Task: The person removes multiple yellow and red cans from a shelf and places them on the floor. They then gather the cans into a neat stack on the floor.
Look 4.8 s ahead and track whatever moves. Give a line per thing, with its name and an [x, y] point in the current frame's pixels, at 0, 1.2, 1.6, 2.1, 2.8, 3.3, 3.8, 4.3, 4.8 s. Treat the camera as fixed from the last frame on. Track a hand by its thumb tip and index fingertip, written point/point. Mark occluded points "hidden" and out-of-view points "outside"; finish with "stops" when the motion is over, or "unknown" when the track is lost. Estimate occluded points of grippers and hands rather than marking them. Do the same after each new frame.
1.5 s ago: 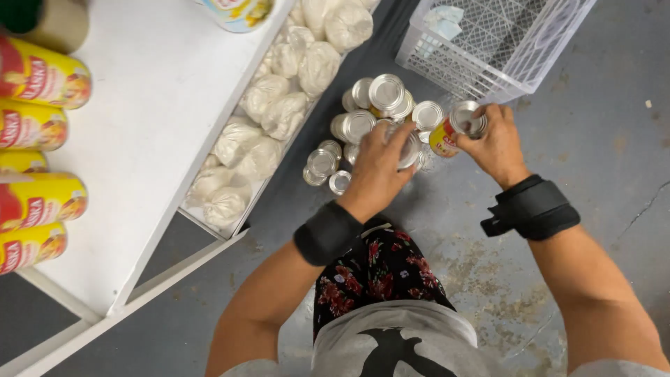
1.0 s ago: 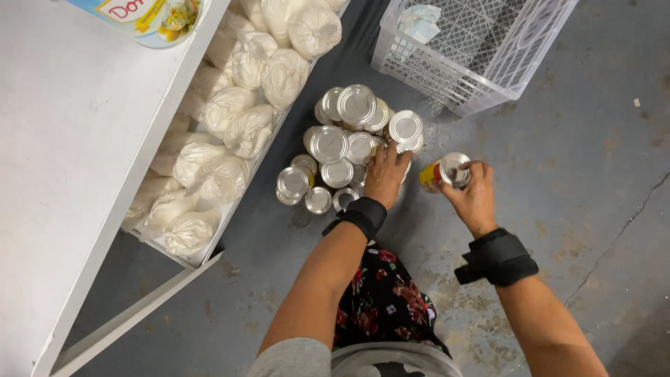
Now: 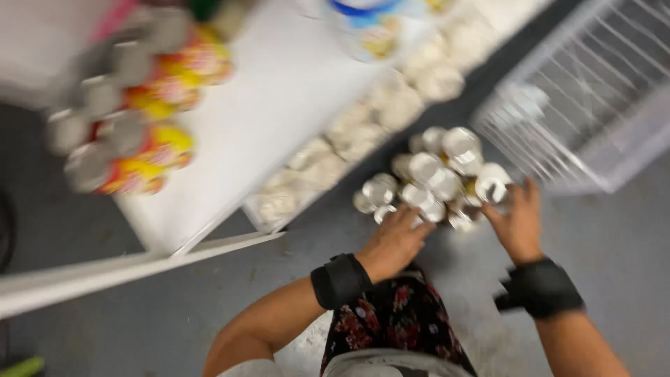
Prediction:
yellow and red Alaska can: [191, 47] [220, 63] [227, 63] [275, 122] [442, 215] [437, 243] [445, 253] [409, 241] [392, 231]
yellow and red Alaska can: [149, 139] [167, 134] [171, 132] [191, 137] [231, 146] [379, 193] [391, 182] [387, 185] [380, 189]
left hand: [415, 240]/[427, 218] [153, 159]/[150, 156] [160, 146]/[161, 147] [155, 123]/[157, 122] [210, 173]/[189, 164] [381, 213]/[375, 189] [392, 197]/[388, 174] [392, 204]/[381, 180] [343, 230]/[340, 216]
right hand: [484, 205]/[508, 184] [204, 97]/[194, 73] [195, 92]/[197, 74] [254, 158]/[260, 137] [433, 242]/[448, 222] [433, 260]/[443, 240] [440, 268]/[452, 244] [406, 256]/[411, 235] [395, 248]/[386, 228]

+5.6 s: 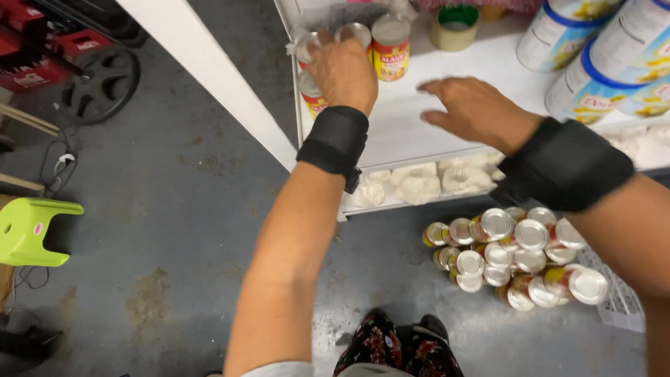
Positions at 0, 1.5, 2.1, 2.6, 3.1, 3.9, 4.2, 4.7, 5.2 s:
yellow and red Alaska can: [390, 47] [546, 139] [587, 215] [590, 217] [595, 215] hidden hidden [591, 229] [591, 229]
yellow and red Alaska can: [312, 92] [333, 93] [469, 118] [539, 202] [538, 206] [524, 222] stops
yellow and red Alaska can: [354, 40] [354, 40] [354, 40] [354, 40] [354, 40] [354, 40] [354, 40] [363, 50] [387, 70]
yellow and red Alaska can: [310, 50] [310, 50] [310, 50] [310, 50] [310, 50] [313, 48] [311, 47] [325, 55] [363, 74]
left hand: [361, 56]/[353, 35] [338, 87]/[322, 59] [483, 139]/[508, 77] [551, 220]/[576, 180] [553, 235]/[570, 191] [361, 65]/[322, 41] [351, 60]/[318, 41] [359, 69]/[319, 43] [326, 52]/[310, 31]
right hand: [427, 120]/[422, 92] [545, 155]/[579, 133] [579, 226]/[603, 214] [579, 233]/[604, 215] [589, 239]/[610, 213] [414, 76]/[405, 44] [380, 64]/[366, 30] [367, 68]/[370, 47] [385, 87]/[398, 70]

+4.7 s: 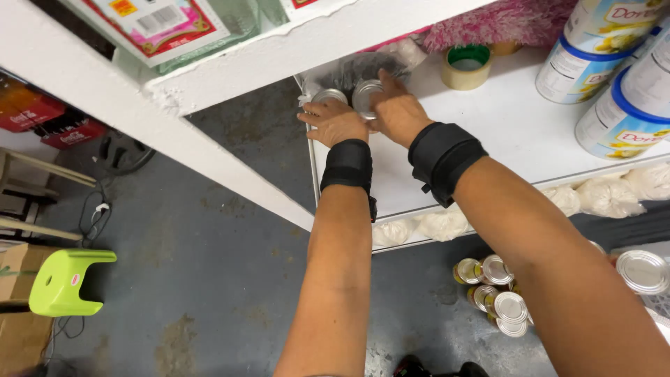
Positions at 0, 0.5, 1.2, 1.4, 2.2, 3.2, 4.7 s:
yellow and red Alaska can: [368, 102] [396, 126] outside [641, 374] [556, 312] [524, 251] [396, 181]
yellow and red Alaska can: [330, 107] [372, 128] [451, 168] [532, 270] [524, 312] stops
left hand: [366, 121]/[323, 98] [330, 104]/[313, 86] [449, 195]/[452, 141] [541, 300]/[550, 232] [532, 338]/[547, 293] [484, 260]/[483, 219] [391, 229]/[384, 192]
right hand: [374, 120]/[375, 99] [395, 145]/[407, 127] outside outside/[660, 355] [547, 334]/[560, 301] [530, 273]/[540, 202] [400, 194]/[393, 148]

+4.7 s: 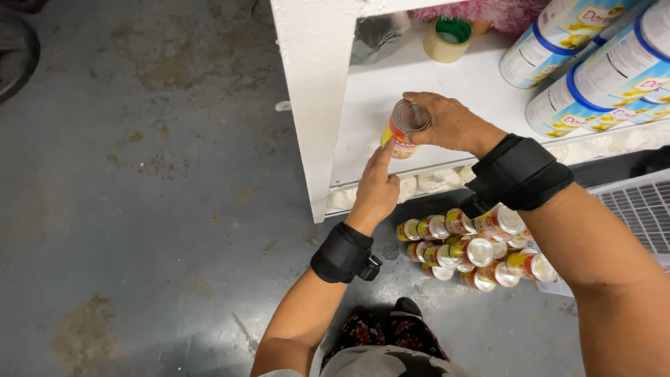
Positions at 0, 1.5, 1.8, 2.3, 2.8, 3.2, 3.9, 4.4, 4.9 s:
yellow and red Alaska can: [405, 128] [472, 147] [509, 192] [449, 157] [338, 115] [334, 111] [334, 101] [307, 89] [307, 89]
left hand: [391, 176]/[388, 139] [374, 182]/[371, 146] [379, 177]/[382, 145] [378, 171]/[375, 139] [367, 178]/[347, 144] [370, 176]/[349, 145] [372, 173]/[349, 141] [387, 190]/[385, 163] [483, 227]/[484, 222]
right hand: [411, 140]/[406, 94] [472, 162]/[474, 110] [512, 206]/[509, 156] [450, 170]/[455, 119] [341, 125]/[343, 95] [337, 117]/[330, 87] [332, 97]/[324, 77] [395, 142]/[386, 129] [508, 222]/[502, 202]

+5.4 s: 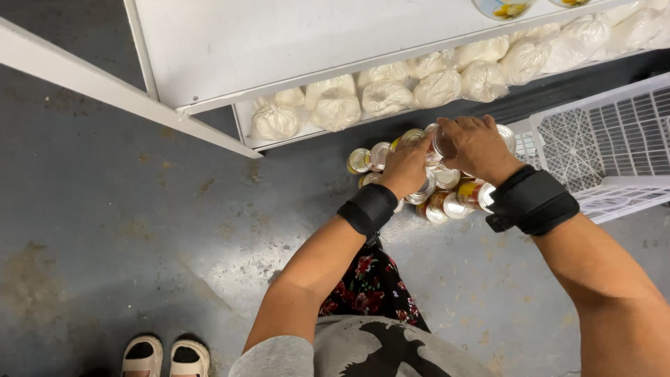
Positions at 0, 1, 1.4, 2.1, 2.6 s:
yellow and red Alaska can: [444, 143] [283, 24] [272, 18] outside outside
left hand: [419, 163]/[431, 129] [285, 56]/[251, 2] [279, 37]/[246, 3] outside outside
right hand: [448, 167]/[441, 120] [287, 52]/outside [279, 52]/outside outside outside

